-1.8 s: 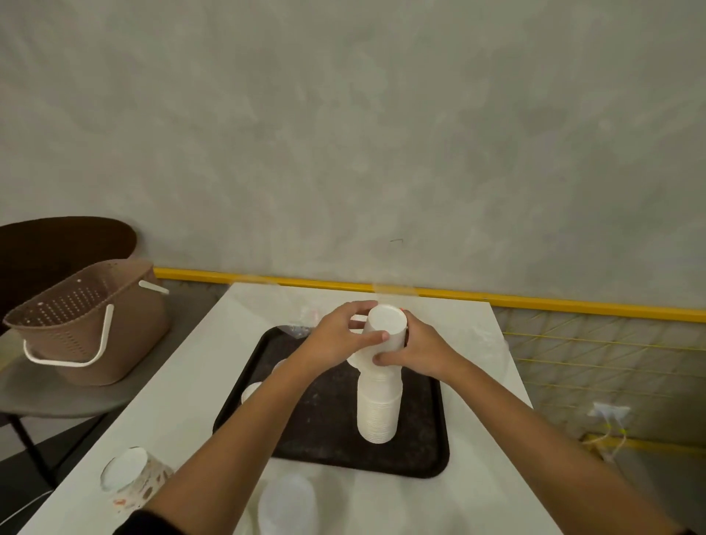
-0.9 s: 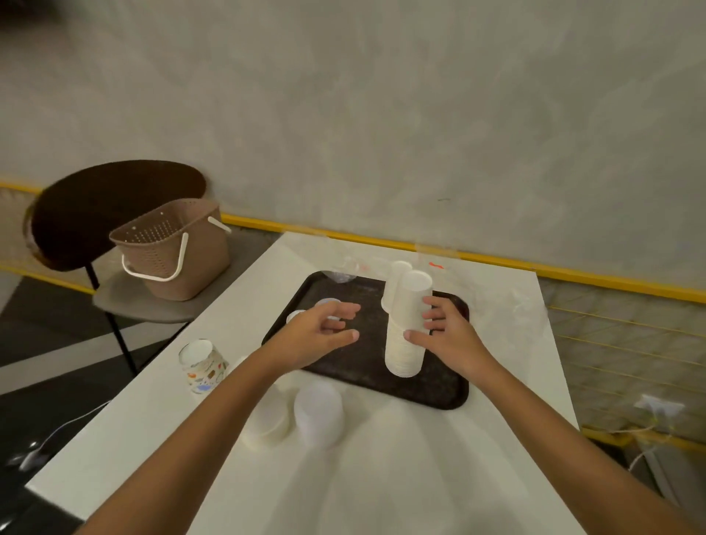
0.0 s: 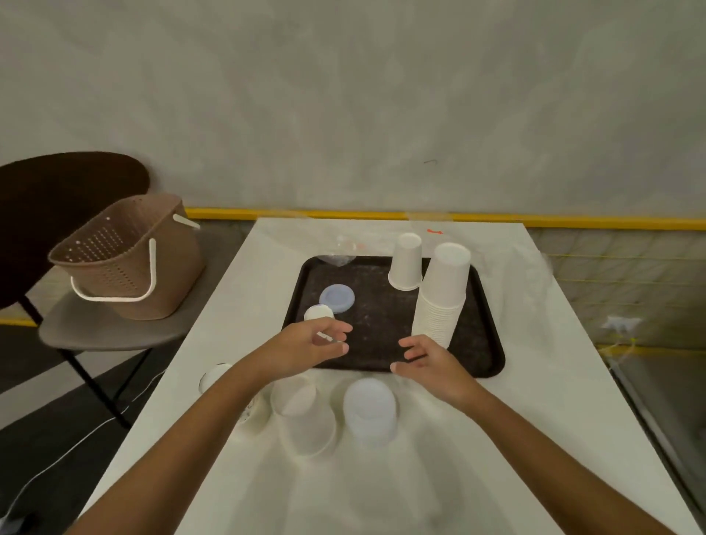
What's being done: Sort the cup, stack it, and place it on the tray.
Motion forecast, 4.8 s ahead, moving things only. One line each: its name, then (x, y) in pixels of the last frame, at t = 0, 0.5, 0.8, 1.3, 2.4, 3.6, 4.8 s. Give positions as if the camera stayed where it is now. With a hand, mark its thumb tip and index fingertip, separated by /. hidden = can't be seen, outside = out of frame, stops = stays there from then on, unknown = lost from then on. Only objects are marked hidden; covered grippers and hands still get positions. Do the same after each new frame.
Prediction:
stack of translucent plastic lids: (370, 404) (370, 404) (370, 404) (370, 403) (346, 277) (332, 291) (334, 294)
left hand: (349, 345)/(355, 331) (346, 353)/(355, 342) (352, 371)/(355, 368) (355, 396)/(355, 393) (334, 269)/(335, 268) (318, 280)/(313, 279) (377, 350)/(363, 342)
right hand: (387, 365)/(395, 343) (376, 391)/(402, 387) (375, 403)/(396, 404) (379, 403)/(394, 405) (357, 268)/(367, 269) (350, 286)/(362, 289) (378, 391)/(395, 387)

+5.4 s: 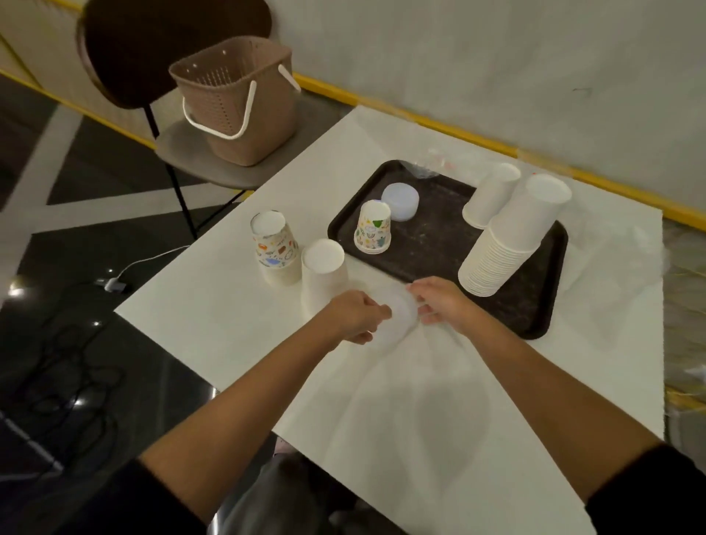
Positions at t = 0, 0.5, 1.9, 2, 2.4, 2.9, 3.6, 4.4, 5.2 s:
stack of translucent plastic lids: (394, 314) (386, 316) (416, 335) (420, 336) (434, 329) (443, 259) (414, 175) (402, 193) (402, 190)
left hand: (389, 308)/(377, 313) (378, 318)/(359, 325) (410, 330)/(403, 328) (417, 330)/(410, 326) (430, 322)/(422, 321) (440, 245)/(425, 244) (410, 155)/(402, 161) (397, 177)/(391, 184) (430, 167)/(425, 170)
right hand: (405, 286)/(409, 287) (393, 300)/(392, 297) (426, 329)/(427, 328) (430, 329)/(431, 329) (444, 321)/(446, 321) (456, 254)/(463, 252) (423, 165)/(427, 177) (412, 182)/(420, 192) (438, 237)/(441, 241)

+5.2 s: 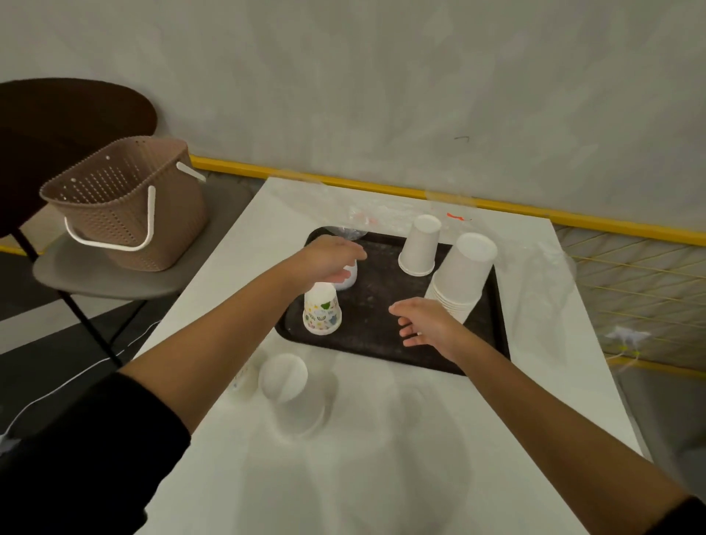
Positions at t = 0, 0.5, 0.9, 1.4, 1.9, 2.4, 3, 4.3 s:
translucent plastic lid: (404, 410) (404, 410) (404, 410) (400, 369) (359, 254) (336, 232) (338, 253) (335, 251)
left hand: (365, 247)/(359, 247) (393, 388)/(387, 389) (389, 410)/(383, 414) (385, 380)/(374, 365) (340, 260)/(328, 244) (319, 225)/(316, 219) (323, 247)/(322, 244) (254, 308)/(259, 299)
right hand: (390, 307)/(392, 307) (418, 397)/(416, 384) (420, 404)/(421, 392) (419, 365)/(421, 352) (381, 249)/(386, 238) (352, 229)/(357, 223) (351, 249)/(359, 244) (347, 306)/(345, 295)

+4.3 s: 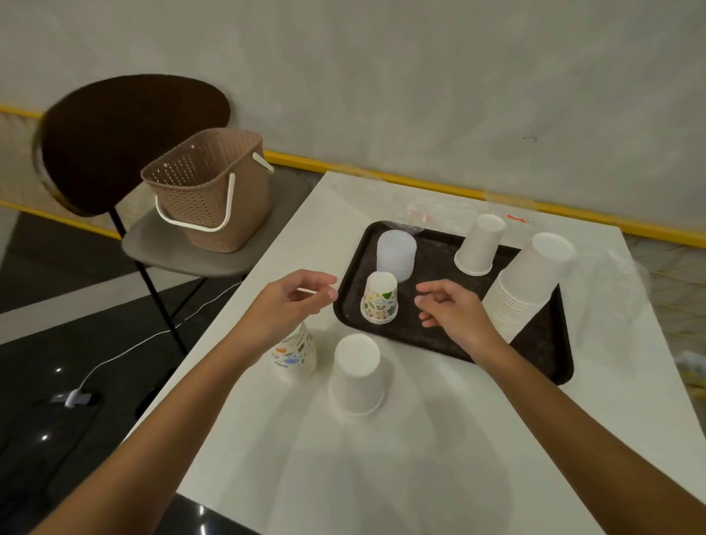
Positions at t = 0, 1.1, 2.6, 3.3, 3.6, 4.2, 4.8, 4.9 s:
colorful patterned paper cups: (289, 344) (289, 338) (281, 310) (335, 222) (379, 244) (381, 286) (366, 285) (366, 285)
left hand: (337, 288)/(341, 280) (286, 347)/(290, 301) (263, 314)/(292, 281) (330, 223)/(353, 185) (376, 249)/(391, 216) (375, 286)/(384, 261) (311, 277)/(325, 261) (296, 283)/(309, 269)
right hand: (416, 296)/(414, 286) (313, 297)/(312, 277) (254, 322)/(295, 293) (313, 244)/(350, 204) (360, 265)/(387, 232) (369, 299)/(391, 271) (359, 260)/(382, 233) (338, 261)/(361, 230)

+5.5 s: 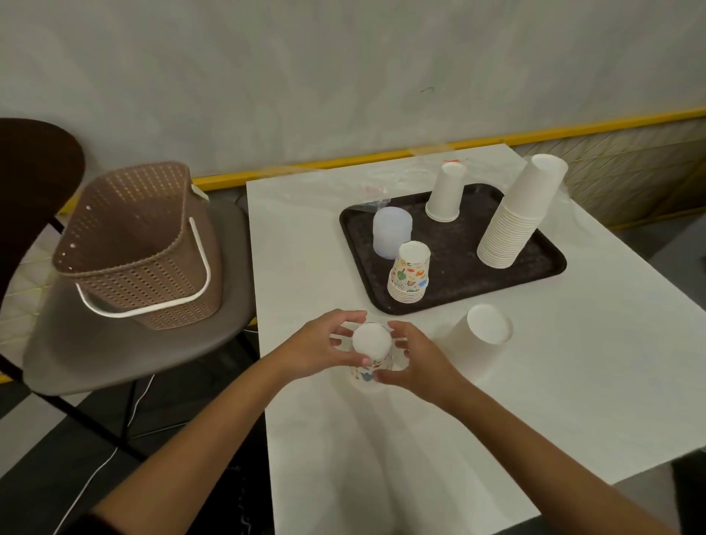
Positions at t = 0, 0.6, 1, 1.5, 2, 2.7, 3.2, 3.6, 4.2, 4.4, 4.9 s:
colorful patterned paper cups: (372, 351) (373, 340) (396, 267) (425, 226) (414, 262) stops
colorful patterned paper cups: hidden hidden (370, 355) (370, 355) (370, 355) (370, 355) (372, 354) (373, 351) (386, 283) (414, 237) (426, 217)
left hand: (371, 362)/(371, 314) (373, 353)/(374, 306) (396, 276)/(397, 224) (428, 236)/(417, 197) (413, 264)/(400, 239) (362, 301)/(361, 286) (370, 368)/(373, 323) (374, 367)/(374, 321) (393, 291)/(395, 240) (422, 244)/(419, 191) (435, 222)/(420, 185)
right hand: (368, 374)/(382, 321) (358, 365)/(368, 313) (379, 296)/(388, 233) (415, 249)/(418, 206) (410, 278)/(410, 245) (403, 287)/(402, 241) (362, 382)/(375, 328) (356, 378)/(363, 331) (373, 319)/(377, 264) (397, 272)/(402, 213) (414, 243)/(413, 202)

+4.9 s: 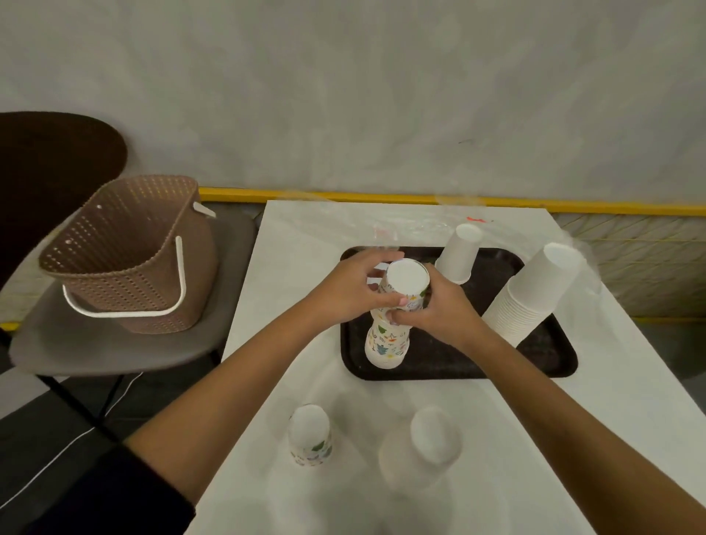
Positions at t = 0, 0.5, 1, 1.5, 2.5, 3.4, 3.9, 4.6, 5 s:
colorful patterned paper cups: (403, 289) (394, 322) (386, 329) (386, 329) (386, 329) (386, 329) hidden hidden hidden
colorful patterned paper cups: (310, 434) (310, 434) (310, 434) (310, 434) (308, 381) (399, 293) (396, 316) (395, 328) (395, 328)
left hand: (406, 299)/(404, 253) (391, 327)/(387, 292) (327, 352)/(332, 323) (297, 415)/(310, 376) (295, 397)/(313, 341) (401, 299)/(397, 258) (390, 323)/(381, 294) (433, 461)/(434, 398) (429, 465)/(425, 399)
right hand: (384, 314)/(397, 268) (383, 342)/(392, 300) (395, 335)/(414, 282) (306, 444)/(333, 378) (282, 407)/(316, 348) (384, 314)/(396, 269) (391, 338)/(401, 294) (448, 469)/(456, 405) (398, 464)/(425, 404)

